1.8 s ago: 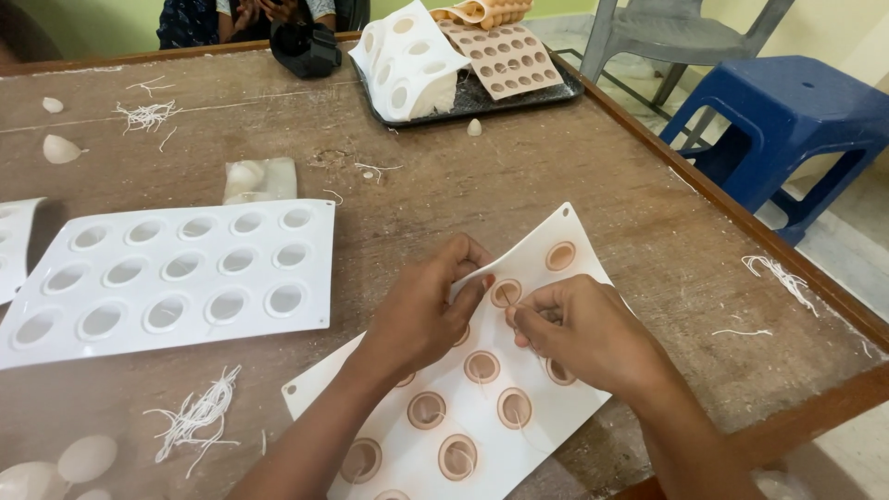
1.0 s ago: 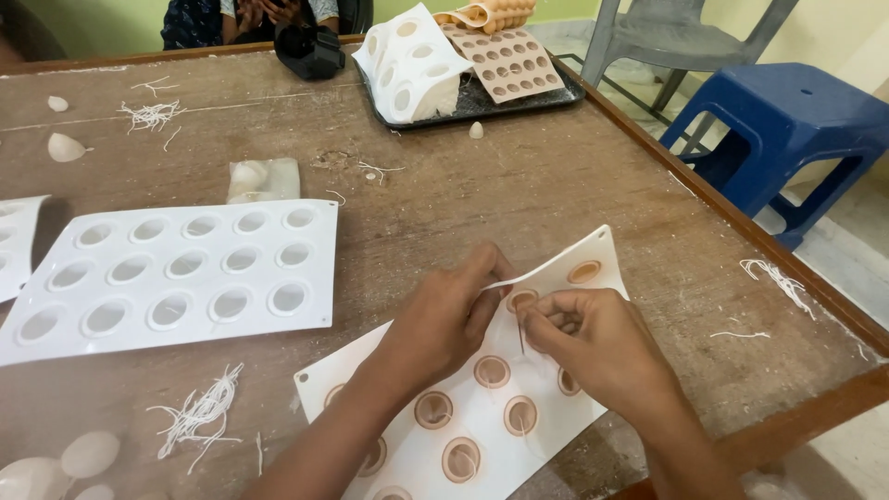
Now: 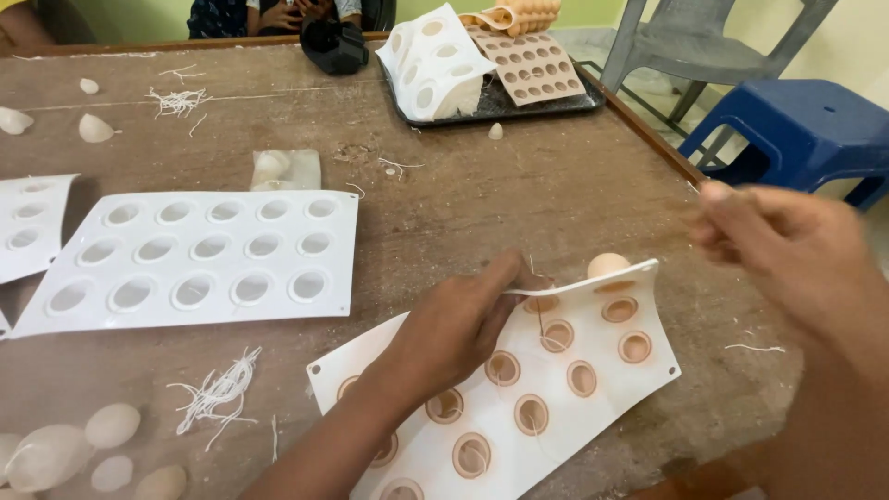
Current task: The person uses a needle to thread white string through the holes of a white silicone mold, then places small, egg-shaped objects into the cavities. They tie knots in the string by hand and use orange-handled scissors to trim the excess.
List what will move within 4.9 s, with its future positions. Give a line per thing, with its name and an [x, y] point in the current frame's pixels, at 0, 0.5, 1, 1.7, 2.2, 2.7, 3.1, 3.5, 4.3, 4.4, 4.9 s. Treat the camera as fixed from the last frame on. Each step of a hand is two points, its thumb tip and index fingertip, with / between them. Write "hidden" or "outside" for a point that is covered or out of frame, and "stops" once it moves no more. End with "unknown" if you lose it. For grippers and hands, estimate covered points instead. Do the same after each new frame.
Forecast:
white silicone mold with peach cavities: [493, 382] [496, 374] [497, 367] [494, 366] [491, 365] [490, 364] [486, 362] [484, 361] stops
metal needle: [536, 294] hidden hidden [528, 254] [527, 251] hidden hidden hidden hidden hidden hidden
white wick string: [553, 340] [547, 336] [519, 301] [516, 293] hidden hidden hidden hidden hidden hidden hidden
left hand: [522, 300]/[521, 286] [515, 295]/[516, 289] [505, 290]/[505, 283] [500, 288]/[502, 283] [505, 289]/[500, 275] [521, 300]/[510, 281] [496, 300]/[509, 292] [488, 295]/[484, 304] [494, 297]/[490, 296] [496, 294]/[487, 298] [479, 311]/[477, 309]
right hand: [673, 220]/[667, 246] [540, 265]/[530, 270] [526, 231]/[525, 242] [539, 219]/[536, 227] [543, 216]/[536, 223] [539, 225]/[533, 239] [546, 237]/[539, 250] [572, 285]/[566, 294] [536, 231]/[528, 243] [532, 230]/[524, 241] [530, 226]/[524, 239]

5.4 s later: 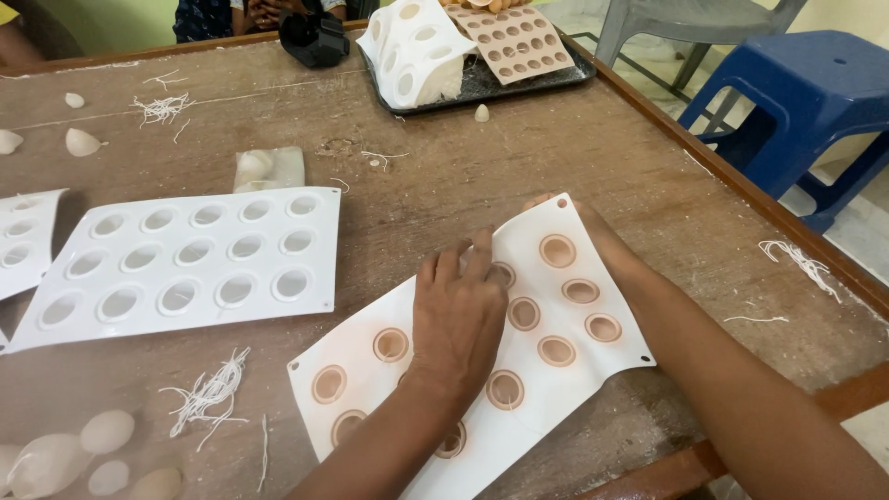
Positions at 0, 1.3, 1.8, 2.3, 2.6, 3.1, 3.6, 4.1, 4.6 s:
white silicone mold with peach cavities: [474, 354] [476, 390] [479, 378] [479, 372] [479, 367] [479, 366] [479, 362] [481, 368] [480, 375]
metal needle: hidden [547, 258] [543, 237] [542, 225] [543, 214] [553, 207] [568, 198] stops
white wick string: hidden [542, 290] [534, 268] [532, 258] [527, 250] [525, 253] [529, 260] [533, 268] [528, 273]
left hand: [481, 289]/[482, 286] [549, 380]/[529, 376] [536, 340]/[523, 336] [534, 326]/[523, 318] [522, 308]/[518, 298] [518, 304]/[517, 294] [499, 304]/[508, 284] [520, 328]/[523, 307] [538, 336]/[529, 329]
right hand: [528, 206]/[519, 217] [556, 221]/[554, 216] [555, 199]/[554, 193] [554, 190]/[553, 184] [554, 185]/[555, 183] [571, 169]/[575, 168] [584, 160]/[578, 160] [581, 166]/[575, 164] [579, 168]/[572, 165]

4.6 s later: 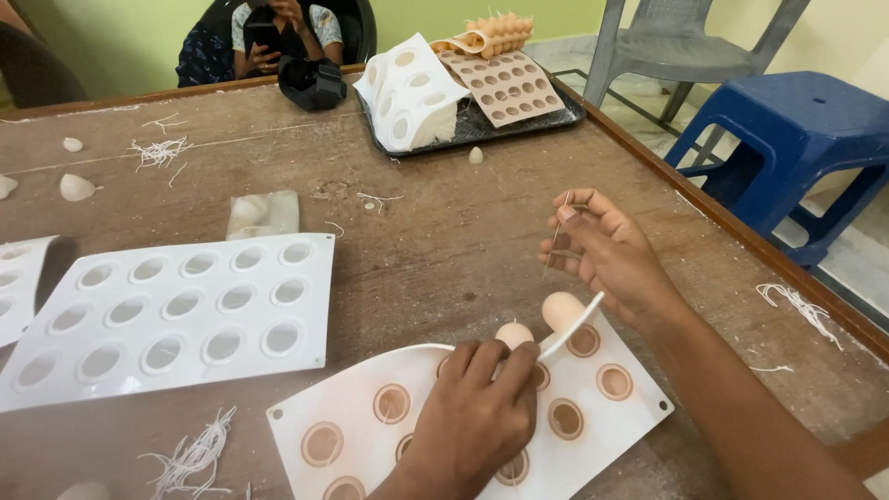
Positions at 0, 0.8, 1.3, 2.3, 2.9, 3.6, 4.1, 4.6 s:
white silicone mold with peach cavities: [469, 421] [442, 418] stops
white wick string: hidden hidden hidden hidden hidden [95, 467] [199, 444] [331, 430]
left hand: [525, 385]/[516, 377] [189, 414]/[196, 391] [66, 475]/[75, 454] outside/[33, 451] outside/[53, 444] [95, 475]/[100, 456] [117, 494]/[122, 459] [331, 413]/[338, 387]
right hand: [562, 213]/[555, 210] [492, 253]/[493, 246] [179, 449]/[194, 434] [94, 454]/[105, 442] [109, 456]/[104, 444] [96, 466]/[109, 452] [200, 436]/[224, 420] [360, 403]/[359, 380]

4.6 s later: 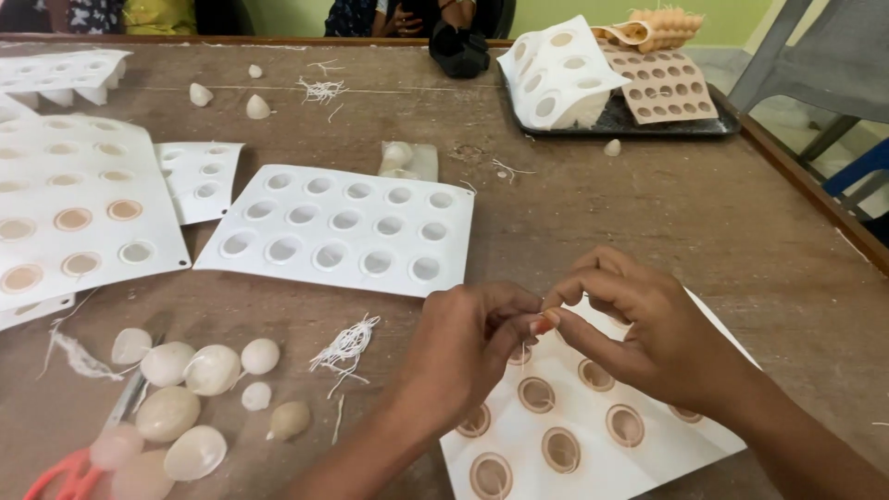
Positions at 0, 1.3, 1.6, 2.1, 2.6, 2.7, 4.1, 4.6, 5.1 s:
white wick string: [525, 347] [475, 333] [473, 337] [475, 336] stops
left hand: [540, 330]/[538, 312] [509, 312]/[522, 319] [510, 318]/[524, 321] [511, 319]/[526, 321] [518, 316]/[531, 318] stops
right hand: [553, 331]/[550, 313] [547, 360]/[543, 357] [545, 369]/[539, 367] [547, 369]/[539, 369] [547, 371]/[541, 373] [547, 371]/[541, 372] [547, 365]/[537, 367] stops

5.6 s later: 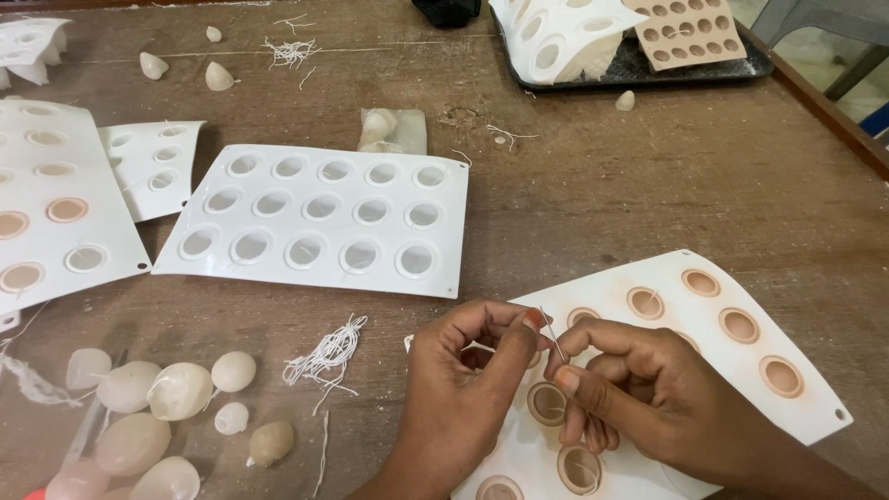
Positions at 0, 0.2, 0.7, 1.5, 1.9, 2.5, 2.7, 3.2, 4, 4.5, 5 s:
white wick string: [482, 346] [483, 346] [484, 346] [489, 346] [485, 345] [487, 344] [485, 345] [484, 345] [537, 304] [546, 309] [524, 326]
left hand: [533, 324]/[548, 335] [532, 327]/[549, 331] [532, 329]/[546, 330] [533, 330]/[547, 323] [530, 330]/[546, 327] [530, 326]/[545, 327] [531, 324]/[547, 321] [528, 328]/[543, 326] [524, 324]/[528, 307] [518, 321]/[521, 315] [554, 334]/[555, 311]
right hand: [566, 386]/[555, 379] [565, 389]/[552, 378] [568, 381]/[554, 386] [565, 379]/[550, 390] [565, 378]/[550, 391] [566, 374]/[552, 391] [566, 374]/[551, 389] [565, 377]/[549, 392] [561, 370]/[545, 372] [559, 365]/[547, 366] [594, 378]/[571, 399]

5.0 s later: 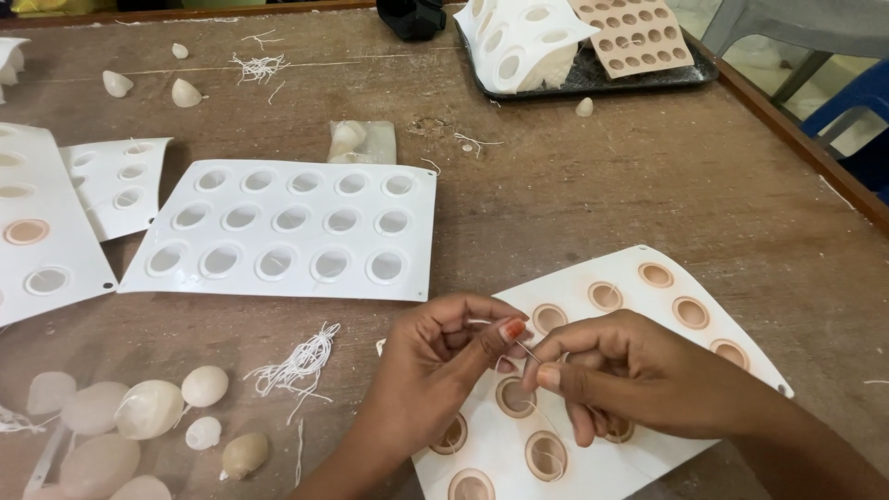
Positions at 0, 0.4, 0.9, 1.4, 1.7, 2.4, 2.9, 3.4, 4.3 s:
white silicone mold with peach cavities: [581, 374] [581, 374] [575, 372] [583, 372] [585, 377] [599, 376] [601, 373] [598, 373] [604, 393]
metal needle: [526, 350] [677, 365] [854, 415] [693, 395] [694, 401] [694, 396] [699, 410] hidden hidden
white wick string: [486, 324] [611, 377] [799, 451] outside outside [736, 499] outside [712, 437] [728, 499]
left hand: [512, 330]/[515, 308] [576, 392]/[586, 352] [685, 450]/[675, 364] [653, 334]/[644, 349] [663, 336]/[652, 322] [687, 372]/[686, 363] [689, 374]/[698, 353] [684, 380]/[704, 352] [689, 439]/[744, 406]
right hand: [553, 370]/[533, 392] [651, 389]/[646, 381] [883, 407]/[867, 407] [724, 445]/[714, 439] [721, 442]/[710, 438] [704, 410]/[687, 405] [715, 445]/[704, 441] [727, 469]/[721, 468] [752, 381]/[717, 363]

